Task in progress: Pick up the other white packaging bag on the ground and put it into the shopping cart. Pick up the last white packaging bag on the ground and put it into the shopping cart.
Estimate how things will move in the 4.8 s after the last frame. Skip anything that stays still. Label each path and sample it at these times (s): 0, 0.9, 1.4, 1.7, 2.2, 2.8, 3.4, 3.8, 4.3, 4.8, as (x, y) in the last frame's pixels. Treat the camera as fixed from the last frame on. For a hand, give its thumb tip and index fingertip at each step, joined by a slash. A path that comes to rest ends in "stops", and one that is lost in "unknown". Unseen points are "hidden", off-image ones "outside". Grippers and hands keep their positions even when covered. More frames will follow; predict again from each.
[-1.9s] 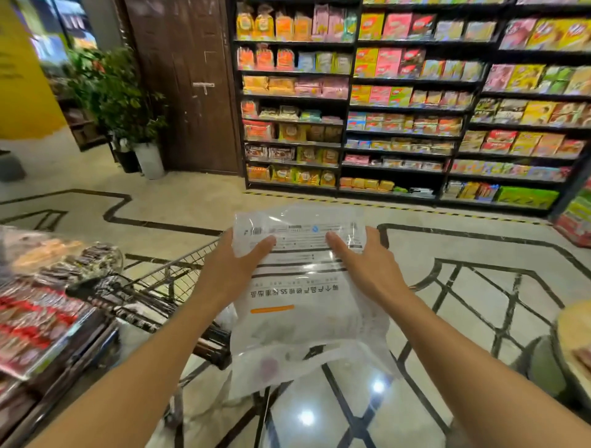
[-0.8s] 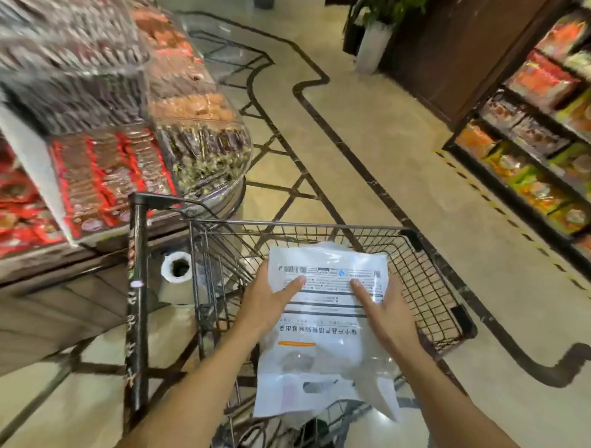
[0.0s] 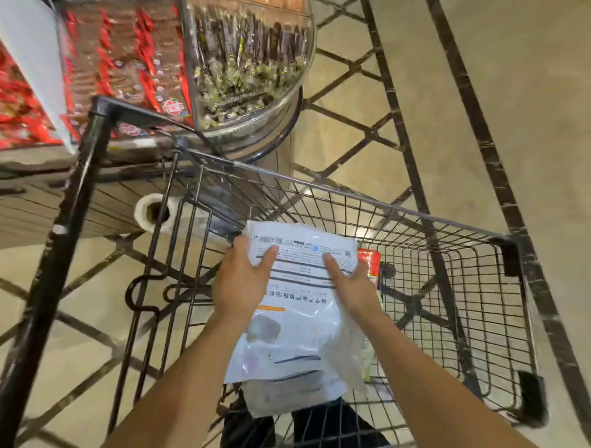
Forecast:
white plastic packaging bag: (295, 300) (316, 236) stops
left hand: (272, 246)/(250, 240) (176, 257)/(149, 194) unknown
right hand: (323, 253)/(351, 258) (297, 238)/(352, 194) unknown

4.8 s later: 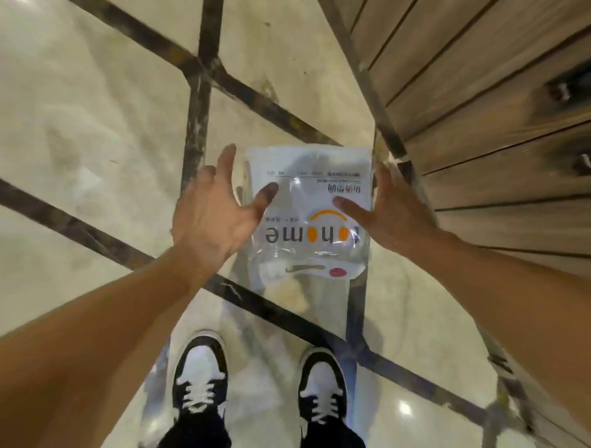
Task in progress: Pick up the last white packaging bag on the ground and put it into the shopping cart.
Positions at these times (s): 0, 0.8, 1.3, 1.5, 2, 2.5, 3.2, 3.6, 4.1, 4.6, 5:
white plastic packaging bag: (307, 212) (311, 164) hidden hidden hidden hidden hidden hidden hidden hidden hidden
left hand: (273, 182)/(229, 142) (287, 79)/(202, 46) unknown
right hand: (328, 193)/(369, 159) (419, 68)/(424, 73) unknown

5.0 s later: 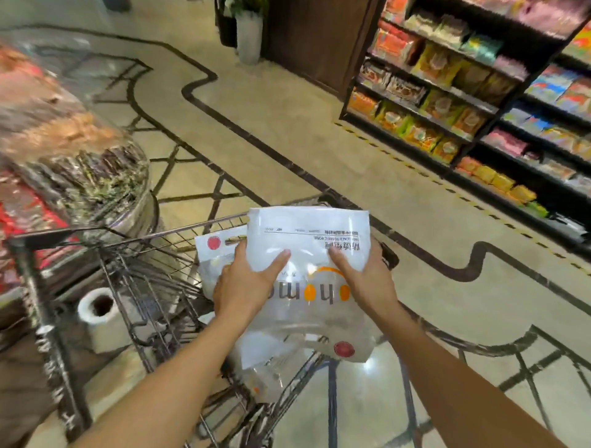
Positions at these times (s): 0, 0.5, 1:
white plastic packaging bag: (309, 282) (263, 309) (261, 317)
left hand: (288, 248)/(258, 242) (235, 283)/(203, 295) (236, 297)/(202, 308)
right hand: (332, 247)/(351, 241) (265, 269)/(280, 252) (259, 279)/(272, 262)

